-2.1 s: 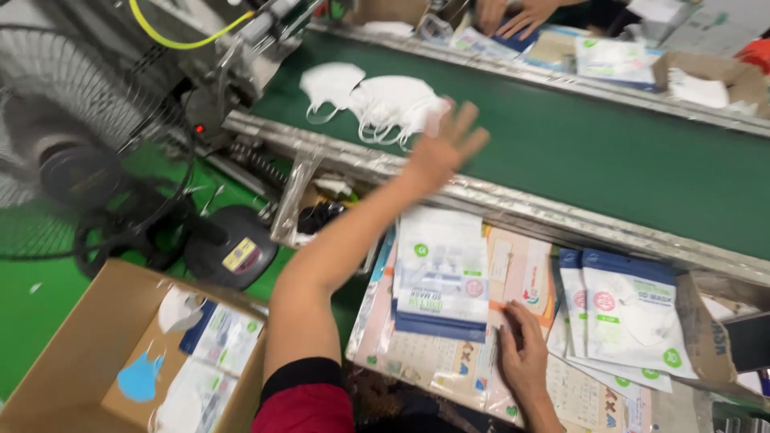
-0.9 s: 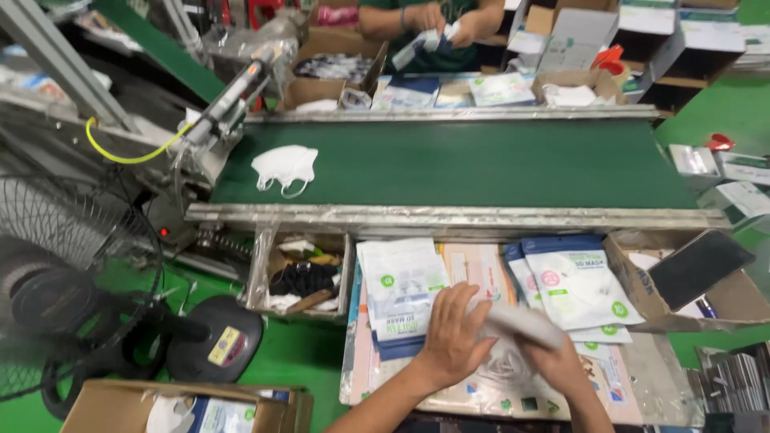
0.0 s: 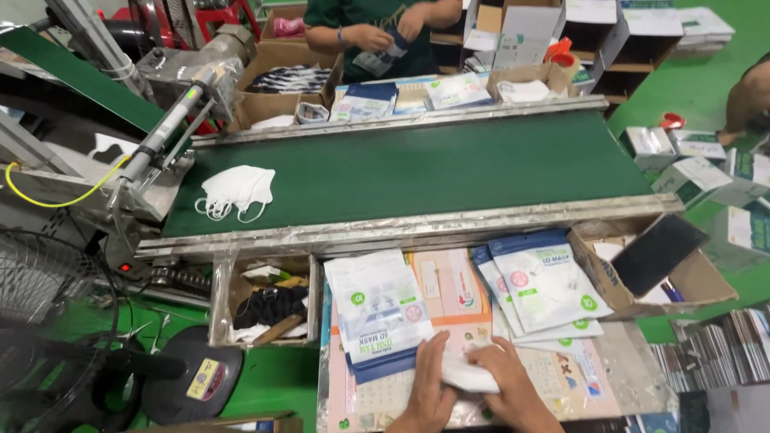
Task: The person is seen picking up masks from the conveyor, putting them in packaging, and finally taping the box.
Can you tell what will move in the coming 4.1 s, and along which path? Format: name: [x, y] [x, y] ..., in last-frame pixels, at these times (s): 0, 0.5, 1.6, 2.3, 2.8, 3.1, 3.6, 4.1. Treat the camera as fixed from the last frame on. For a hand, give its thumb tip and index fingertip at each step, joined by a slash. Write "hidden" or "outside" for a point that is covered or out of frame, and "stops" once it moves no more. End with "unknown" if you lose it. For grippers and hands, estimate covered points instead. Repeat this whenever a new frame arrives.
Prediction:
stack of white masks: [469, 370] [488, 397] [492, 355] [467, 366] [470, 364] [485, 375] [509, 381] [469, 385]
white and blue mask pouch: [381, 315] [381, 315] [386, 312] [382, 314] [419, 334] [447, 323] [490, 326] [449, 315]
left hand: [453, 379]/[444, 338] [447, 375]/[450, 366] [403, 367]/[405, 360] [410, 351]/[409, 350] [432, 343]/[426, 353] [454, 346]/[446, 363] [480, 387]/[468, 386] [457, 357]/[457, 340]
right hand: [482, 374]/[473, 349] [500, 396]/[483, 364] [508, 340]/[501, 332] [477, 344]/[473, 327] [473, 344]/[468, 336] [489, 351]/[486, 328] [513, 347]/[510, 326] [482, 358]/[472, 343]

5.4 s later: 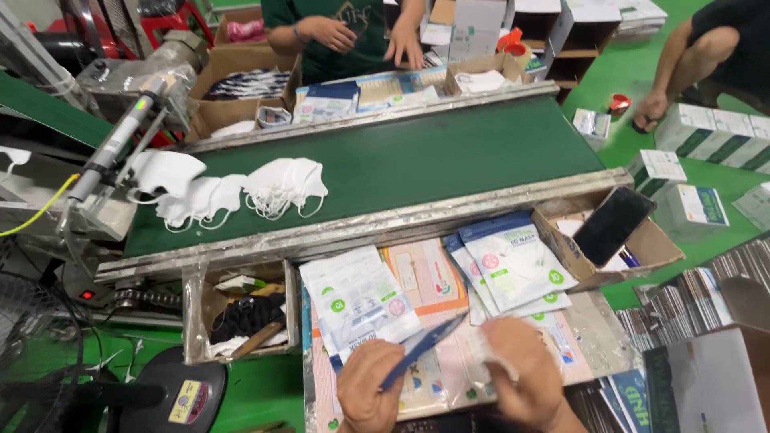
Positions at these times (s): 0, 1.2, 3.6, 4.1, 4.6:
white and blue mask pouch: [421, 351] [515, 260] stops
left hand: [408, 366]/[405, 353] [433, 371]/[429, 349] unknown
right hand: [478, 358]/[474, 335] [547, 273]/[568, 240] [435, 330]/[430, 320] [441, 328]/[436, 323] [439, 332]/[432, 316]

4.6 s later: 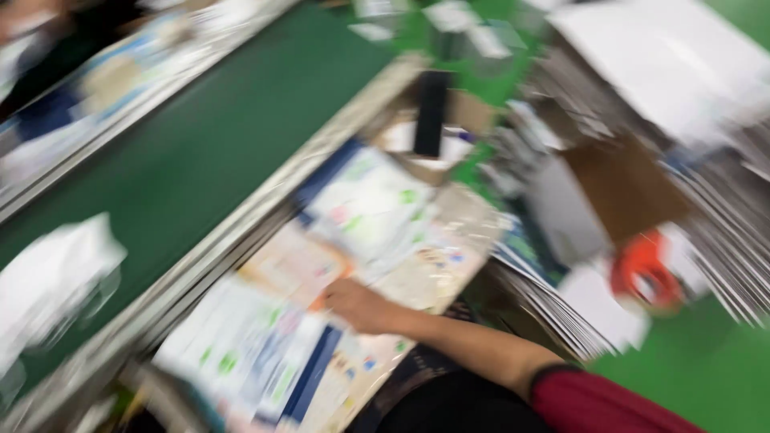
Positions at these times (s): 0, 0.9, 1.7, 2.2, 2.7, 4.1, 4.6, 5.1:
stack of white masks: [63, 267] [45, 269] [348, 345] hidden hidden [350, 334] [386, 360] [285, 399]
white and blue mask pouch: [267, 358] [267, 358] [267, 358] hidden hidden [277, 321] [334, 322] [278, 367]
right hand: [340, 315]/[325, 305] [324, 314]/[315, 307] [356, 347]/[334, 337] [365, 340]/[356, 319] [340, 350]/[334, 335] [341, 313]/[330, 301] [356, 324]/[351, 309] [339, 374]/[324, 364]

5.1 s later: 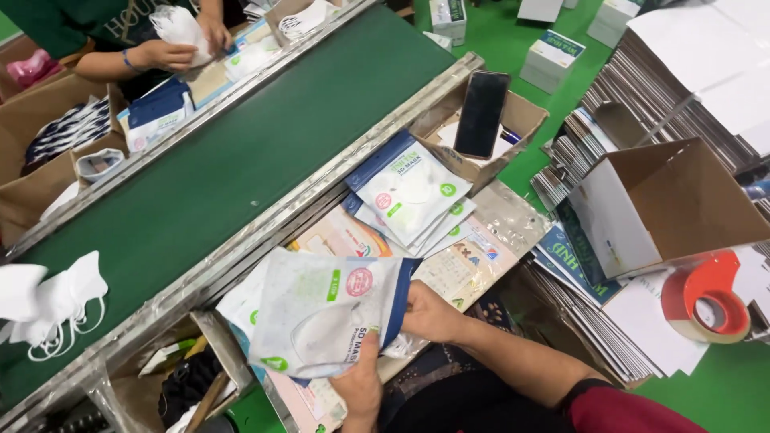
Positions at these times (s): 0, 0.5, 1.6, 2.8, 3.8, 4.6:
white and blue mask pouch: [331, 313] [328, 321] [369, 350] hidden hidden hidden
bunch of filled mask pouches: [409, 197] [409, 197] [409, 197] [425, 237] [426, 231] [609, 201]
filled white and blue mask pouch: hidden hidden hidden hidden [381, 204] [405, 226]
left hand: [371, 335]/[351, 320] [360, 346]/[354, 332] [345, 374]/[344, 363] [406, 265]/[360, 229] [425, 269]/[348, 229] [432, 282]/[411, 249]
right hand: [382, 321]/[371, 312] [361, 349]/[345, 324] [405, 311]/[406, 312] [466, 267]/[453, 200] [446, 252]/[443, 216] [667, 216]/[658, 200]

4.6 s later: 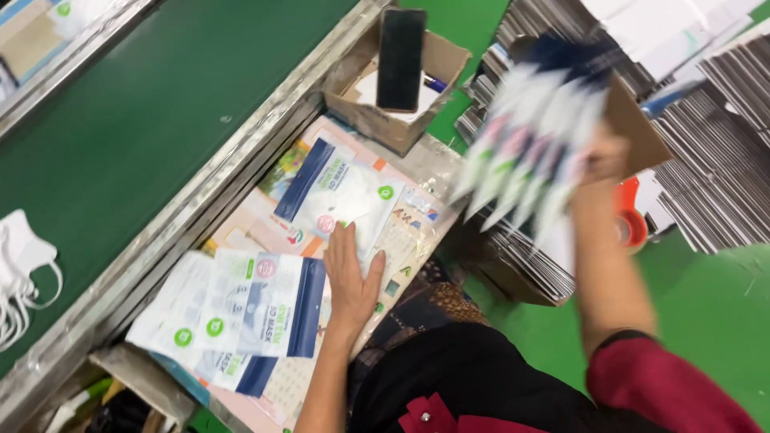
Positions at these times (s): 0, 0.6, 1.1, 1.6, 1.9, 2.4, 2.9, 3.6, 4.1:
bunch of filled mask pouches: [535, 138] [582, 144] stops
filled white and blue mask pouch: [342, 198] [342, 177] stops
stack of white masks: [22, 265] [22, 265] [22, 265] [6, 239] [169, 194] [344, 256] [346, 262] [350, 272] [365, 237]
white and blue mask pouch: [265, 303] [265, 303] [233, 307] [215, 321] stops
left hand: [381, 255]/[352, 223] [381, 257]/[354, 227] [246, 295]/[194, 280] [25, 262]/[16, 258] [180, 244]/[157, 222] [343, 281]/[284, 259] [344, 282]/[319, 258] [348, 287]/[336, 277] [273, 336]/[267, 328]
right hand: [587, 145]/[578, 131] [594, 144]/[598, 137] unknown

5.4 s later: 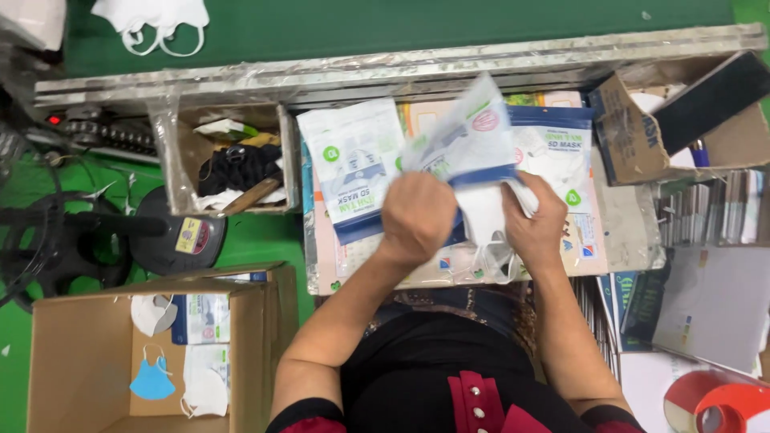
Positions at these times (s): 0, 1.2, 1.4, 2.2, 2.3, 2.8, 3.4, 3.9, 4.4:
stack of white masks: [491, 210] [490, 184] [486, 196] hidden hidden hidden hidden hidden hidden
white and blue mask pouch: [463, 142] [506, 167] [523, 174] [524, 256] [533, 265] [550, 206] [552, 151] stops
white and blue mask pouch: hidden hidden [492, 198] [492, 198] [492, 198] [452, 180] [366, 153] stops
stack of white masks: [150, 17] [150, 17] [150, 17] [150, 17] [150, 17] [150, 17] [150, 17] outside [473, 139]
left hand: [451, 196]/[443, 205] [496, 212]/[484, 184] [511, 231]/[515, 213] [470, 244]/[469, 237] [476, 252]/[476, 247] [490, 245]/[480, 209] [362, 119]/[331, 64] [299, 4]/outside [468, 177]/[477, 150]
right hand: [503, 193]/[509, 183] [501, 235]/[498, 206] [521, 218]/[521, 180] [564, 239]/[562, 238] [569, 247]/[566, 245] [572, 212]/[588, 184] [489, 242]/[486, 222] [515, 238]/[507, 226] [502, 193]/[505, 144]

